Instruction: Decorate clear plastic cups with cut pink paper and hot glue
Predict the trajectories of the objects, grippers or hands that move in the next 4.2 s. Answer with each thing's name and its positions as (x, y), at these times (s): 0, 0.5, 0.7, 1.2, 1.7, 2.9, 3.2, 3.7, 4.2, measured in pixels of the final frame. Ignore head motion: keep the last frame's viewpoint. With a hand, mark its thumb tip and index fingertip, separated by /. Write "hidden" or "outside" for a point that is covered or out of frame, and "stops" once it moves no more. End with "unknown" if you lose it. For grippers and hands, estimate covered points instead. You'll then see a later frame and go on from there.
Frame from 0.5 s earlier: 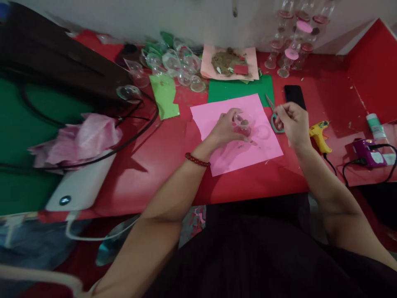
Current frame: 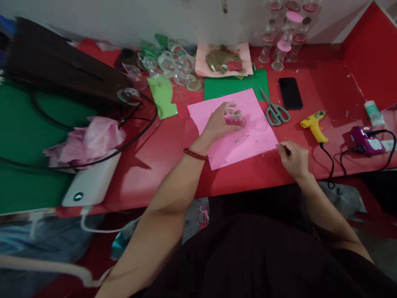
clear plastic cup hourglass: (233, 116) (220, 114) (219, 121) (218, 120) (218, 120) (237, 130) stops
large pink paper sheet: (233, 131) (233, 131) (233, 131) (233, 131) (235, 116) (242, 63) (176, 138) (149, 171) (103, 195)
left hand: (240, 130)/(236, 107) (231, 125)/(220, 105) (230, 127)/(219, 109) (230, 125)/(219, 106) (229, 124)/(215, 105) (195, 128)/(196, 117) (90, 124)/(79, 105) unknown
right hand: (278, 145)/(277, 151) (264, 144)/(274, 132) (260, 142)/(274, 133) (269, 135)/(274, 133) (269, 119)/(269, 118) (281, 96)/(282, 94) (232, 146)/(228, 144) (214, 162)/(207, 159) (194, 179)/(188, 171)

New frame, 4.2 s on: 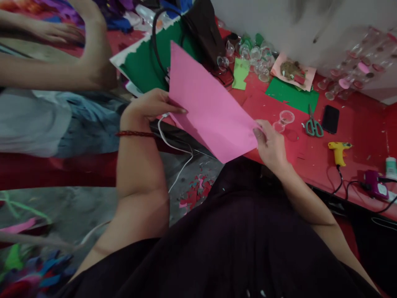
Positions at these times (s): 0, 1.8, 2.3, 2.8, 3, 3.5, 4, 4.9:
large pink paper sheet: (208, 108) (310, 40) (300, 35) (290, 78) (293, 69) (287, 84) (272, 97) (284, 96)
green-handled scissors: (313, 123) (341, 110) (328, 112) (317, 113) (317, 114) (325, 112) (312, 116) (321, 113)
right hand: (253, 131)/(248, 125) (323, 114)/(336, 109) unknown

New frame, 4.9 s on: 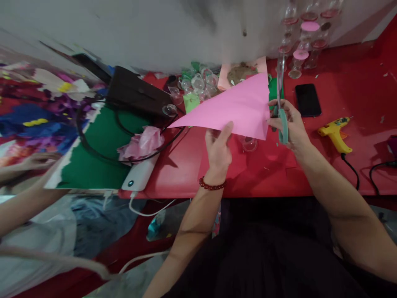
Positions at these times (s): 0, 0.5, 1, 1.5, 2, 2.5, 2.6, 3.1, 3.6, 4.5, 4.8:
large pink paper sheet: (233, 109) (214, 61) (218, 59) (219, 63) (221, 66) (226, 67) (228, 67) (240, 69) (234, 69) (223, 69) (221, 67)
green-handled scissors: (281, 108) (294, 110) (273, 119) (270, 118) (269, 119) (272, 114) (273, 114) (276, 112) (272, 116) stops
left hand: (231, 118)/(223, 117) (229, 87)/(225, 93) (242, 95)/(241, 101) (244, 96)/(243, 100) (244, 96)/(240, 100) (248, 100)/(244, 104) (250, 101)/(246, 105) (252, 103)/(247, 107) unknown
right hand: (263, 117)/(270, 106) (274, 108)/(283, 103) (260, 119)/(262, 117) (258, 120)/(260, 115) (254, 123)/(261, 119) (266, 111)/(263, 118) (268, 109)/(264, 118) (260, 114)/(271, 119) (258, 116)/(273, 114) (274, 106)/(265, 121) (281, 105)/(264, 119)

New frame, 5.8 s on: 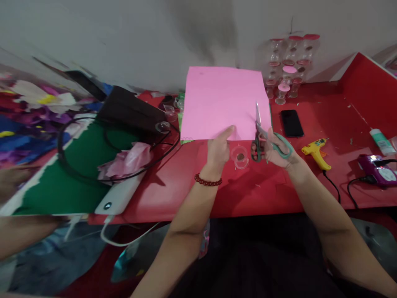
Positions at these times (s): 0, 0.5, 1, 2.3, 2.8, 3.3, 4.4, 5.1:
large pink paper sheet: (225, 104) (231, 113) (228, 110) (225, 126) (225, 124) (229, 130) (240, 151) (237, 140)
green-handled scissors: (262, 137) (266, 134) (265, 136) (269, 137) (268, 136) (268, 134) (271, 139) (270, 131)
left hand: (236, 132)/(236, 127) (241, 134)/(239, 134) (230, 132)/(230, 126) (220, 140)/(213, 124) (216, 139)/(213, 128) (221, 142)/(218, 131) (234, 155)/(230, 152) (229, 150)/(226, 137)
right hand: (262, 127)/(256, 138) (261, 128)/(261, 139) (262, 129)/(263, 141) (264, 130)/(263, 143) (262, 133)/(266, 144) (259, 136)/(258, 135) (256, 138)/(258, 133) (261, 133)/(262, 137)

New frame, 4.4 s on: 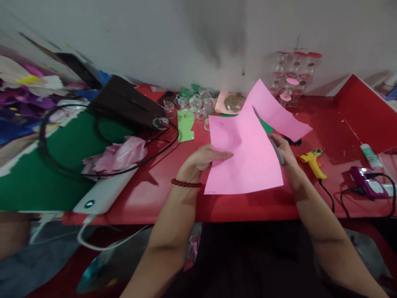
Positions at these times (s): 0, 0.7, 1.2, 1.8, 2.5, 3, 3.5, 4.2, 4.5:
large pink paper sheet: (242, 155) (239, 144) (241, 152) (219, 136) (200, 141) stops
green-handled scissors: (273, 145) (273, 137) (275, 138) (265, 140) (270, 140) (270, 141) (273, 137) (268, 138) (281, 133)
long pink paper strip: (277, 113) (277, 113) (277, 113) (277, 113) (277, 113) (278, 136) (263, 138) (275, 147) (274, 134)
left hand: (236, 158)/(231, 155) (232, 152)/(229, 140) (232, 158)/(230, 147) (216, 144)/(211, 133) (231, 135)/(232, 129) (252, 124)/(252, 119) unknown
right hand: (259, 143)/(260, 138) (264, 139)/(264, 142) (265, 137)/(265, 136) (255, 139)/(260, 145) (260, 141)/(266, 141) (262, 139)/(267, 140) (261, 134)/(269, 135) (255, 140)/(263, 136) (268, 131)/(276, 130)

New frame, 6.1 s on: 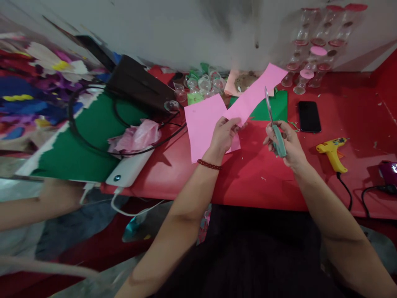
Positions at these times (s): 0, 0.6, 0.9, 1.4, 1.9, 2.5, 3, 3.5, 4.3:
clear plastic cup hourglass: (250, 149) (250, 149) (250, 149) (250, 149) (250, 149) (250, 149) (250, 149) (255, 144) (257, 134)
green-handled scissors: (275, 128) (264, 137) (263, 139) (266, 139) (268, 138) (271, 141) (272, 151) stops
long pink paper strip: (255, 94) (275, 100) (275, 99) (282, 100) (285, 111) (288, 122) stops
left hand: (242, 119)/(236, 117) (246, 124)/(239, 125) (245, 124)/(239, 124) (249, 130)/(243, 132) (250, 132)/(244, 133) (252, 136)/(248, 132) (255, 132)/(254, 133) (263, 147)/(263, 133) (263, 143)/(263, 133)
right hand: (263, 125)/(268, 128) (256, 135)/(262, 141) (253, 137)/(262, 141) (256, 136)/(266, 141) (256, 135)/(267, 141) (267, 139)/(261, 126) (266, 134)/(255, 135) (269, 134)/(264, 136) (324, 151)/(336, 146)

